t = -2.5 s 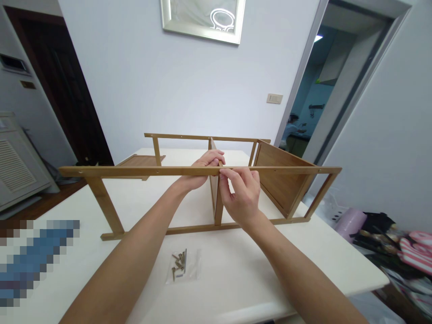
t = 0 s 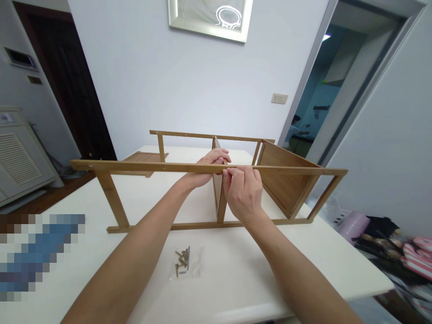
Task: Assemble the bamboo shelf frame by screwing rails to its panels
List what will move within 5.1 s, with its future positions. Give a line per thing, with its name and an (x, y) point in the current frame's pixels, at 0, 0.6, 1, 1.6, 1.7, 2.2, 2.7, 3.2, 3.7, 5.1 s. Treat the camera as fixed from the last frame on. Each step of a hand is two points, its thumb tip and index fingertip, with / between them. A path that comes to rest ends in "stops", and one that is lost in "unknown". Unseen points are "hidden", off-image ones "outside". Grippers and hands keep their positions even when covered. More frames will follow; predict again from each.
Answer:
left hand: (225, 157)/(230, 163) (226, 157)/(229, 163) (226, 157)/(229, 164) (226, 157)/(230, 163) (226, 157)/(231, 162) (222, 163)/(227, 152) (196, 218)/(197, 220) (182, 238)/(185, 236) (182, 227)/(185, 226) (191, 255)/(185, 247)
right hand: (226, 173)/(227, 175) (228, 173)/(226, 173) (228, 174)/(227, 173) (224, 176)/(227, 182) (222, 188)/(227, 195) (234, 198)/(238, 210) (229, 199)/(234, 210) (227, 204)/(231, 213) (227, 200)/(232, 209) (221, 220)/(223, 225)

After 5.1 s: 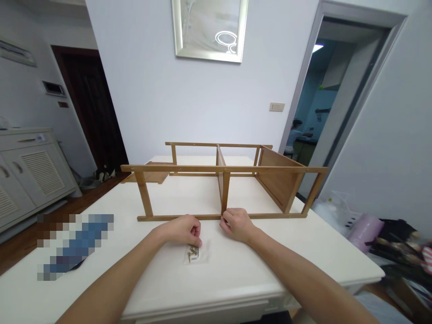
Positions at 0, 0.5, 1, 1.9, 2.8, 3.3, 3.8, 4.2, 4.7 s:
brass screw: hidden (195, 243) (201, 226) (232, 205) hidden hidden hidden hidden hidden
left hand: (200, 246)/(195, 240) (198, 242)/(194, 240) (206, 222)/(200, 226) (215, 215)/(214, 218) (215, 218)/(218, 218) (217, 217)/(221, 211) (217, 216)/(220, 210) (216, 215)/(221, 211) (217, 212)/(221, 210)
right hand: (224, 218)/(227, 222) (223, 217)/(226, 223) (216, 220)/(219, 223) (231, 206)/(230, 204) (228, 207)/(228, 210) (228, 207)/(228, 209) (228, 208)/(227, 209) (226, 208)/(225, 209) (227, 204)/(225, 206)

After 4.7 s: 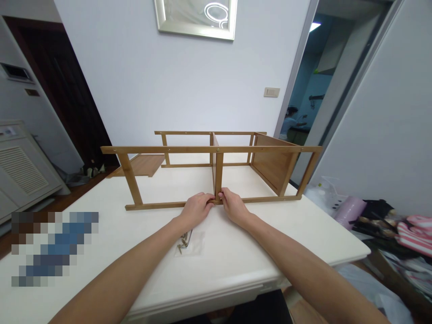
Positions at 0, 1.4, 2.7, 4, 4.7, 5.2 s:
bamboo shelf frame: (217, 165) (218, 161) (216, 155) (214, 150) stops
brass screw: hidden hidden (224, 183) (218, 181) (215, 182) (215, 181)
left hand: (211, 203)/(215, 200) (213, 188)/(212, 189) (207, 176)/(209, 181) (204, 169)/(210, 173) stops
right hand: (221, 194)/(219, 196) (223, 185)/(222, 188) (228, 182)/(226, 180) (221, 184)/(220, 176) (217, 185)/(221, 178) (218, 184)/(220, 178)

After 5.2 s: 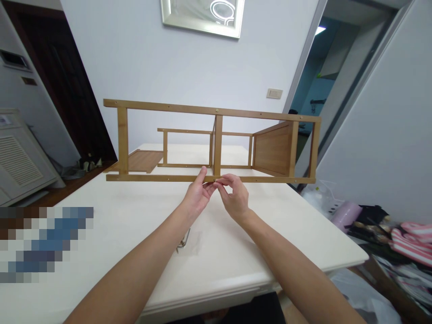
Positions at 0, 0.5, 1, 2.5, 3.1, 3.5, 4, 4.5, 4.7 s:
right hand: (218, 183)/(221, 177) (217, 182)/(214, 182) (217, 186)/(216, 178) (217, 184)/(214, 182) (214, 185)/(217, 183) (216, 183)/(216, 183) (215, 184)/(215, 183) (216, 184)/(214, 181) (215, 183)/(216, 184)

